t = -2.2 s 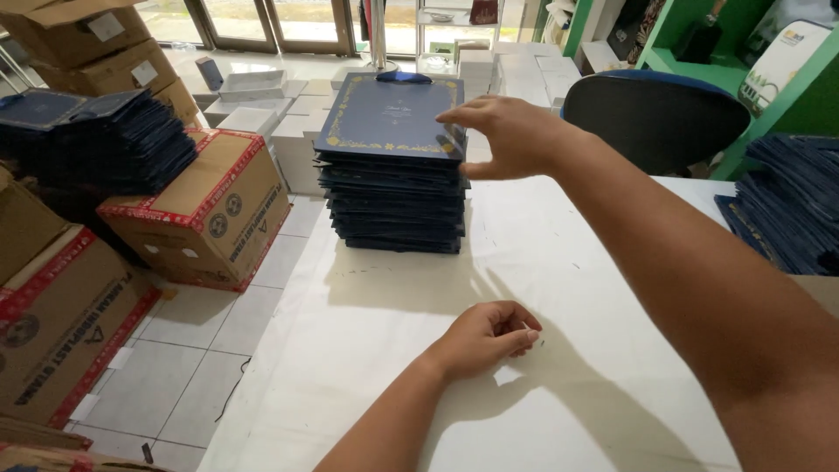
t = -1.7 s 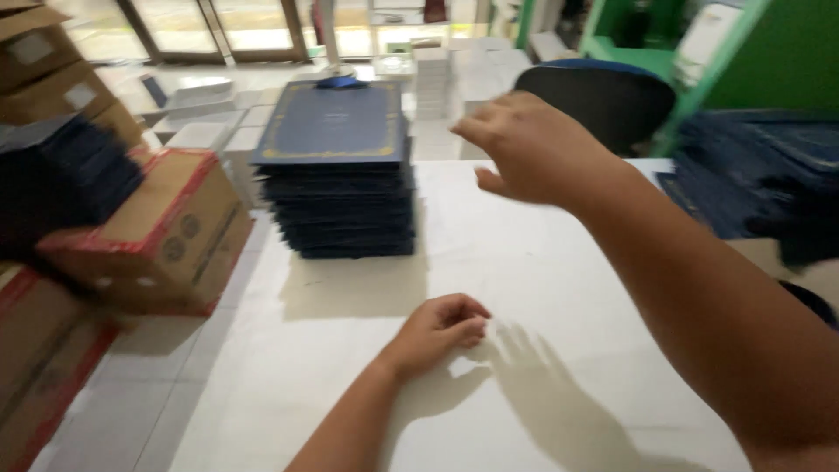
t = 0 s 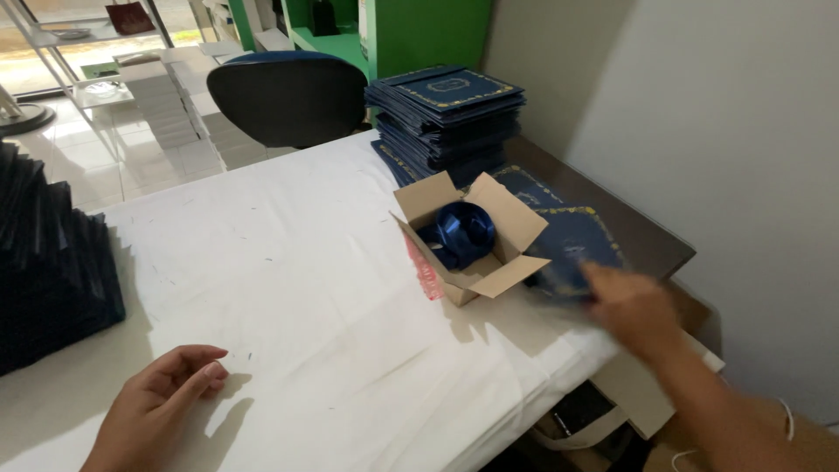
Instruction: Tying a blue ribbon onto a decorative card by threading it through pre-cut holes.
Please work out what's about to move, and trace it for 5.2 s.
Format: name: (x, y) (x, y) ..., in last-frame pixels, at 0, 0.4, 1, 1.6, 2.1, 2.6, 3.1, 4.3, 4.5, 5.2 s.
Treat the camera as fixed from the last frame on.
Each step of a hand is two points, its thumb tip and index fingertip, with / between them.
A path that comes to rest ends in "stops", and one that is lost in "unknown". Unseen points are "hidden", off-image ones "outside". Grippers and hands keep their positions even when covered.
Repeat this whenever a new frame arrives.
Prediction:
navy thank-you card with gold floral border: (574, 252) (547, 131) (283, 381) (286, 411) stops
blue satin ribbon strip: hidden hidden hidden (459, 228) (410, 99) (277, 365) (325, 291) (303, 296) (305, 296) (310, 296)
left hand: (212, 366)/(226, 363) (202, 356)/(219, 352) (276, 393)/(257, 328) (278, 417)/(260, 348) (278, 425)/(264, 364) (247, 369)/(251, 394) (266, 389)/(265, 395) (226, 360)/(232, 350) (225, 360)/(234, 355) (245, 364)/(252, 353)
right hand: (597, 302)/(586, 263) (537, 304)/(487, 246) outside/(271, 411) (473, 220)/(482, 223) (387, 220)/(387, 221) (287, 347)/(300, 347) (281, 359)/(224, 329) (252, 356)/(255, 369) (252, 362)/(257, 367) (260, 359)/(260, 362)

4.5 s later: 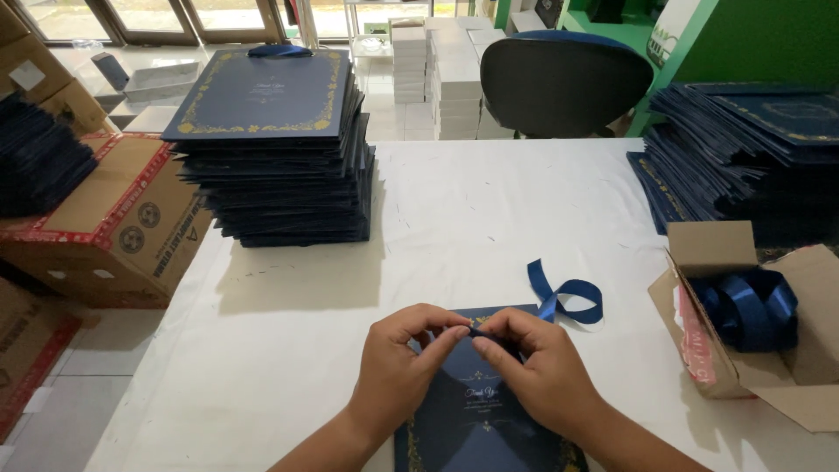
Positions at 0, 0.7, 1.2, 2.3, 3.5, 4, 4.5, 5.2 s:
navy thank-you card with gold floral border: (482, 397) (482, 397) (482, 397) (482, 397) (482, 397) (482, 397) (485, 406) (469, 435)
left hand: (463, 327)/(470, 326) (473, 338)/(479, 330) (474, 342)/(477, 333) (456, 346)/(469, 345) (469, 338)/(470, 350) (465, 336)/(467, 350) (474, 351)/(475, 309) (453, 353)/(443, 366)
right hand: (475, 339)/(475, 344) (481, 339)/(477, 341) (481, 341)/(479, 349) (481, 350)/(472, 350) (482, 338)/(478, 339) (477, 348)/(474, 340) (506, 323)/(507, 325) (477, 363)/(482, 366)

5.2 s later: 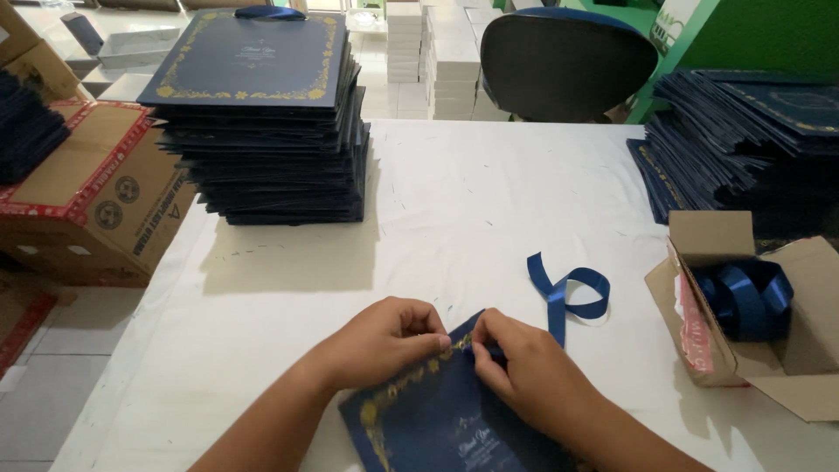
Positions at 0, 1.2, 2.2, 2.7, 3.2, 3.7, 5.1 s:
navy thank-you card with gold floral border: (465, 422) (476, 443) (438, 427) (442, 431) (469, 436) stops
blue satin ribbon strip: (560, 295) (556, 294) (461, 336) (469, 335) (430, 283) (439, 276) (473, 309)
left hand: (451, 339)/(440, 352) (470, 356)/(458, 348) (378, 254)/(376, 242) (487, 354)/(481, 328) (434, 271)/(445, 263) (358, 233)/(363, 241) (466, 311)/(464, 304)
right hand: (475, 349)/(480, 352) (478, 362)/(486, 362) (451, 381)/(447, 305) (505, 312)/(492, 303) (452, 332)/(447, 278) (509, 276)/(504, 293) (481, 316)/(482, 306)

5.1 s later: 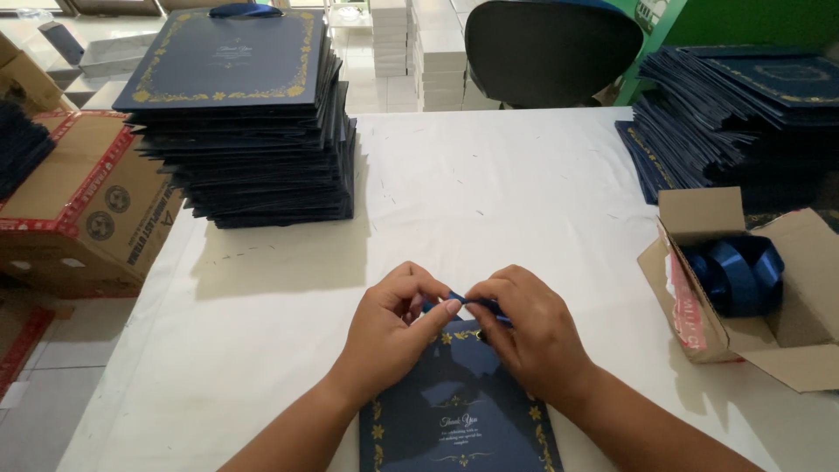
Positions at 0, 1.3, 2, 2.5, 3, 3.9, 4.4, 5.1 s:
left hand: (455, 303)/(452, 296) (456, 304)/(459, 306) (455, 308)/(461, 306) (455, 315)/(458, 313) (451, 314)/(460, 318) (458, 311)/(456, 323) (456, 306)/(458, 321) (439, 333)/(423, 328)
right hand: (469, 307)/(470, 297) (472, 310)/(470, 308) (472, 312)/(468, 309) (477, 322)/(468, 316) (474, 323)/(474, 323) (469, 307)/(470, 312) (465, 312)/(465, 316) (476, 302)/(474, 303)

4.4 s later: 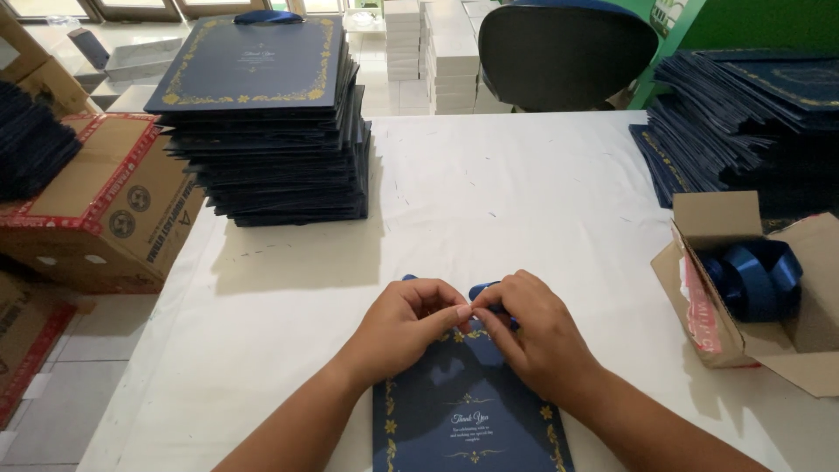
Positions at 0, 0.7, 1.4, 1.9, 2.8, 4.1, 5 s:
navy thank-you card with gold floral border: (471, 418) (481, 414) (532, 394) (538, 396) (543, 397) (543, 402) (512, 436)
blue satin ribbon strip: (481, 292) (468, 304) (494, 283) (493, 284) (494, 287) (441, 308) (462, 336)
left hand: (468, 305)/(469, 321) (450, 333)/(435, 327) (430, 325)/(461, 296) (445, 330)/(465, 305) (453, 348)/(473, 274) (405, 290)/(403, 237) (447, 328)/(416, 340)
right hand: (477, 311)/(477, 316) (488, 302)/(486, 303) (468, 338)/(474, 345) (467, 342)/(474, 348) (469, 352)/(477, 360) (445, 407)/(471, 353) (491, 336)/(511, 336)

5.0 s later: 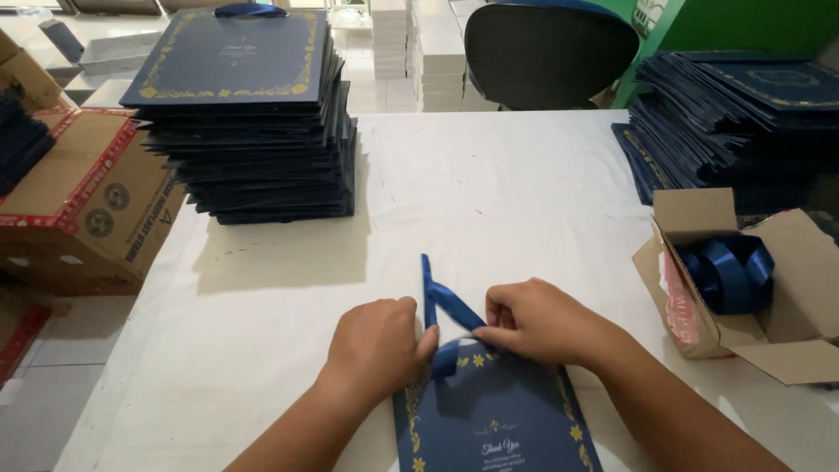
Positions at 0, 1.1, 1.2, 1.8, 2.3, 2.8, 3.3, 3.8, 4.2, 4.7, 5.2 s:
navy thank-you card with gold floral border: (498, 433) (476, 438) stops
blue satin ribbon strip: (448, 334) (460, 356) (460, 357) (459, 363) (460, 329) (470, 309) (467, 303) (473, 303) stops
left hand: (434, 327)/(402, 340) (414, 317)/(404, 330) (412, 317)/(405, 323) (428, 297)/(402, 302) (434, 259)/(428, 249) (440, 243)/(442, 236) (455, 252)/(458, 247) (455, 248)/(461, 249) (459, 243)/(455, 237) (451, 239)/(453, 236) (454, 260)/(465, 245)
right hand: (477, 335)/(497, 334) (483, 318)/(492, 323) (482, 317)/(491, 320) (483, 285)/(499, 295) (450, 287)/(458, 268) (461, 259)/(457, 262) (462, 261)/(464, 257) (463, 251)/(463, 236) (462, 253)/(458, 257) (457, 256)/(455, 261) (461, 264)/(461, 267)

